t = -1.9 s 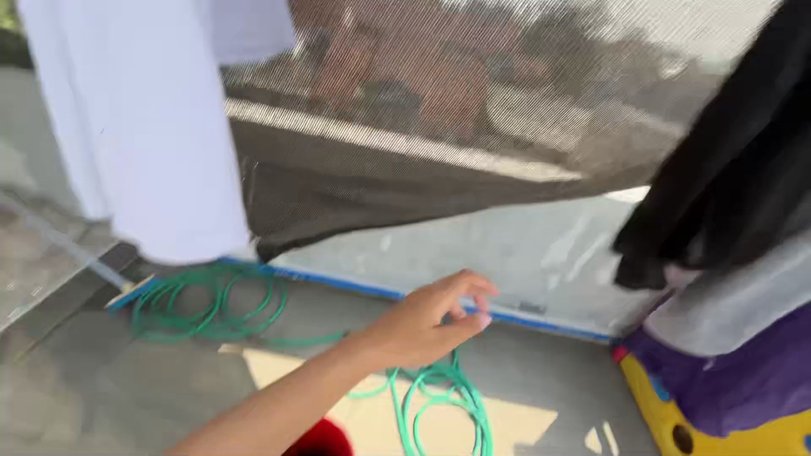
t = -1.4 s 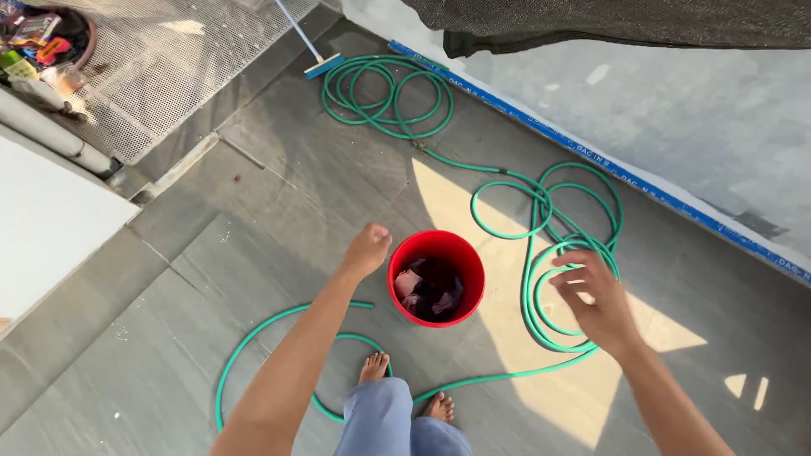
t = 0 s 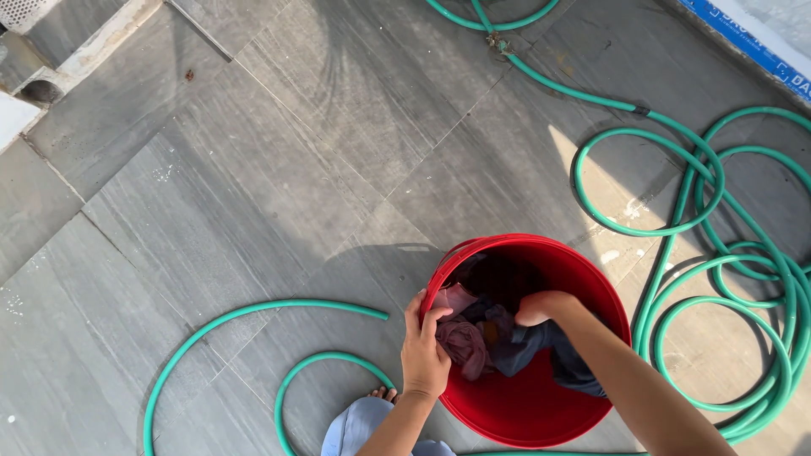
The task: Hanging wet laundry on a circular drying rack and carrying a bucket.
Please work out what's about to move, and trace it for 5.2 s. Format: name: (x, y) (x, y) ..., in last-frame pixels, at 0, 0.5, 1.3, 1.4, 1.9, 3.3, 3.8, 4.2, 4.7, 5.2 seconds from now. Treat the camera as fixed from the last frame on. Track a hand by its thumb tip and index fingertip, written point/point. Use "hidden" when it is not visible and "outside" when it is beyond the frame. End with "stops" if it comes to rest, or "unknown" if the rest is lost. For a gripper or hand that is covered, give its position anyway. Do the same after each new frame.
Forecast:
red plastic bucket: (526, 339) (552, 362) (552, 374) (555, 376) (584, 413) (596, 371) (596, 361) (602, 360) (598, 361) (653, 439)
lavender sleeveless top with striped hem: hidden hidden hidden hidden (571, 287) (531, 319) (534, 316) (531, 329) (535, 342) outside
lavender briefs with striped waistband: hidden hidden hidden hidden hidden hidden hidden hidden (597, 316) outside
dark navy garment: (542, 348) (536, 371) (536, 371) hidden hidden hidden hidden hidden hidden hidden
left hand: (435, 343)/(447, 309) (451, 348)/(466, 315) (460, 334)/(475, 297) (462, 332)/(477, 297) (492, 329)/(493, 290) (501, 325)/(514, 298) (505, 318)/(517, 292) (513, 324)/(518, 305) (517, 333)/(524, 313) unknown
right hand: (523, 321)/(526, 320) (492, 321)/(468, 277) (474, 266)/(476, 250) (476, 271)/(478, 260) (593, 260)/(577, 255) (518, 314)/(513, 291) (549, 293)/(549, 272) (535, 328)/(540, 327) (603, 294)/(589, 291) outside

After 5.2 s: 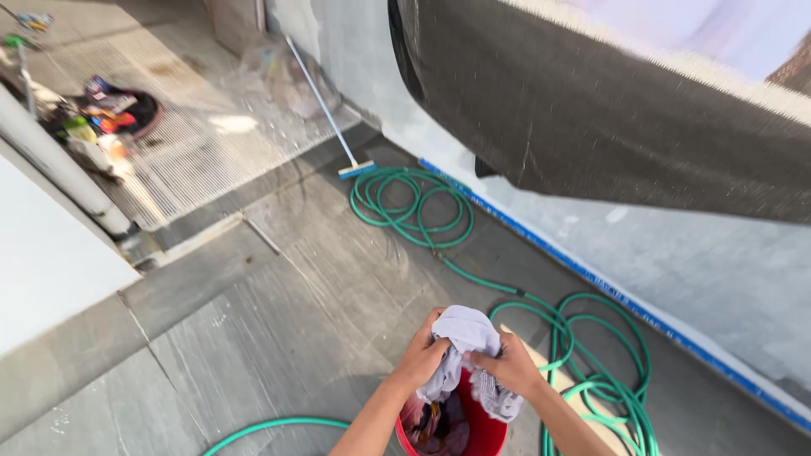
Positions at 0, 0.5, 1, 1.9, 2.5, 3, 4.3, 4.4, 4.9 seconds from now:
lavender sleeveless top with striped hem: (456, 342) (494, 330) (538, 341) (543, 310) (527, 316) (553, 306) (331, 185) (328, 176) (333, 172)
lavender briefs with striped waistband: (494, 386) (513, 353) (531, 357) (537, 323) (523, 324) (546, 322) (333, 195) (329, 186) (331, 175)
left hand: (454, 334)/(455, 315) (449, 311)/(500, 349) (531, 338)/(547, 342) (549, 367)/(549, 350) (542, 345)/(537, 334) (531, 294)/(594, 323) (359, 199)/(345, 192) (360, 201)/(343, 192) (350, 206)/(322, 186)
right hand: (469, 359)/(471, 337) (517, 348)/(528, 322) (577, 312)/(575, 296) (530, 288)/(551, 277) (516, 287)/(538, 281) (639, 334)/(576, 236) (316, 172)/(319, 164) (316, 174)/(318, 165) (319, 173)/(324, 168)

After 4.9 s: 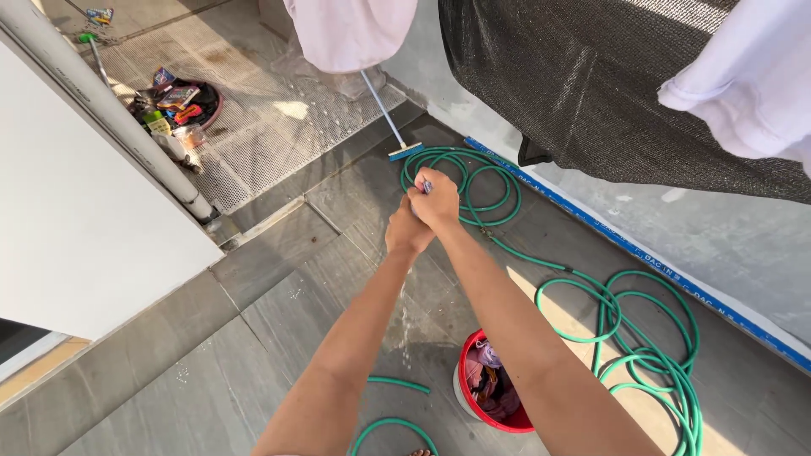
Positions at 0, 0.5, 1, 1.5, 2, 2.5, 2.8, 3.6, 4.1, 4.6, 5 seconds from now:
lavender sleeveless top with striped hem: (426, 190) (445, 220) (493, 308) (515, 330) outside outside outside (566, 380) (716, 402) hidden outside
lavender briefs with striped waistband: (424, 193) (428, 240) (485, 329) (442, 335) (489, 404) (497, 383) (388, 422) (263, 290) (499, 281) hidden hidden
left hand: (442, 220)/(414, 201) (435, 246)/(421, 209) (478, 287)/(471, 247) (348, 245)/(368, 242) (483, 361)/(481, 342) (476, 332)/(463, 306) (431, 314)/(441, 301) (205, 181)/(263, 184) unknown
right hand: (414, 192)/(420, 188) (443, 225)/(445, 203) (500, 301)/(503, 268) (582, 316)/(585, 299) (539, 339)/(543, 325) (540, 360)/(541, 333) (512, 358)/(484, 297) (431, 260)/(430, 202) (638, 40)/outside unknown

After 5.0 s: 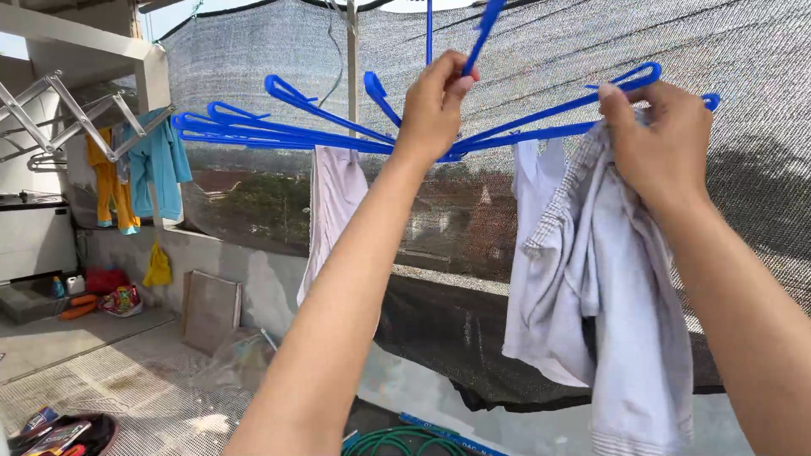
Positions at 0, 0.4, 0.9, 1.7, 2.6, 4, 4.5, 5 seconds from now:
lavender sleeveless top with striped hem: (640, 342) (598, 355) (539, 360) (561, 370) (524, 348) outside (492, 448) outside
lavender briefs with striped waistband: (568, 253) (507, 298) (461, 272) (453, 239) (473, 229) (538, 225) stops
blue circular drying rack: (437, 147) (424, 154) (413, 156) (418, 150) (414, 147) (445, 165) stops
left hand: (474, 75)/(477, 72) (470, 162)/(473, 148) (428, 187)/(443, 168) (431, 128)/(438, 137) (451, 135)/(431, 126) (616, 394)/(602, 340) (478, 381)/(483, 367) (340, 396)/(349, 388)
right hand: (602, 99)/(615, 115) (520, 180)/(518, 163) (447, 144)/(472, 150) (486, 216)/(505, 227) (497, 164)/(516, 173) (638, 265)/(652, 298) (540, 357)/(529, 348) (449, 437)/(431, 413)

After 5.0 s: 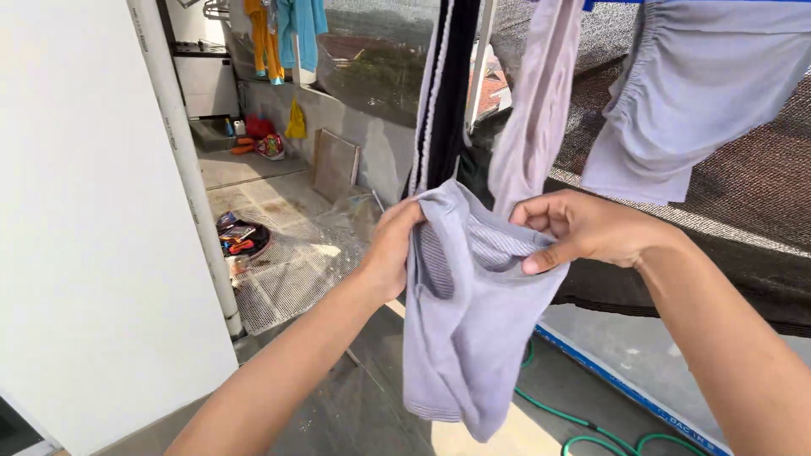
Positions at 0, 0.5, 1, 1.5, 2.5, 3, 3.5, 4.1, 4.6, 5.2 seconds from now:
lavender sleeveless top with striped hem: (471, 310) (357, 228) (265, 208) (357, 188) (317, 49) (454, 47) (401, 36) (466, 100) (437, 108) hidden
left hand: (434, 213)/(443, 210) (285, 110)/(281, 120) (277, 115)/(293, 125) (377, 41)/(386, 69) outside outside outside outside unknown
right hand: (519, 264)/(508, 244) (385, 116)/(383, 89) outside (425, 157)/(429, 140) outside outside outside outside (495, 200)/(496, 144) outside

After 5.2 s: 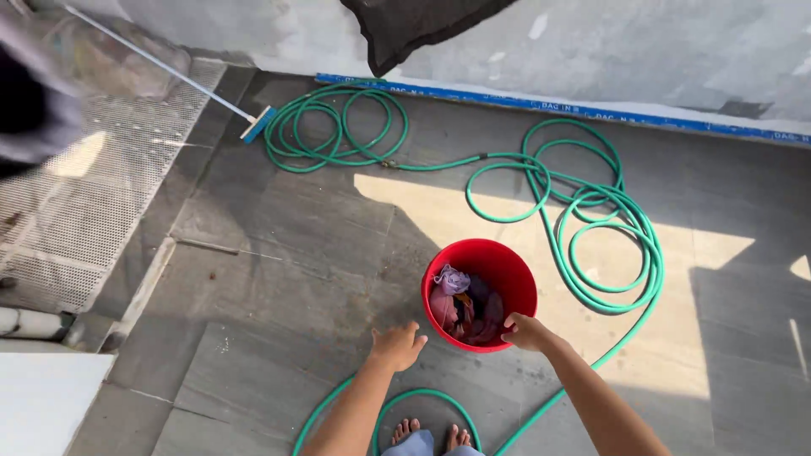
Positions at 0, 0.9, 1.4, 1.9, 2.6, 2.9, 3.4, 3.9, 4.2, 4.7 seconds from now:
red plastic bucket: (479, 295) (465, 301) (470, 300) (467, 299) (478, 304) (479, 311) (510, 335) stops
bunch of pale blue small garments: (454, 280) (474, 285) (488, 283) (489, 289) (492, 297) (484, 295) (499, 301) (569, 223) (577, 256) (599, 245)
left hand: (425, 337)/(416, 324) (429, 300)/(434, 284) (429, 300)/(435, 283) (432, 301)/(436, 285) (439, 302)/(440, 284) (457, 301)/(450, 281) (460, 277)/(462, 267) (555, 187)/(544, 152) (509, 190)/(577, 233) (586, 256)/(614, 250)
right hand: (500, 337)/(506, 321) (476, 279)/(470, 263) (486, 285)/(484, 271) (490, 320)/(491, 318) (514, 293)/(491, 278) (503, 304)/(494, 285) (505, 296)/(505, 281) (559, 218)/(591, 178) (567, 295)/(595, 266) (596, 216)/(574, 184)

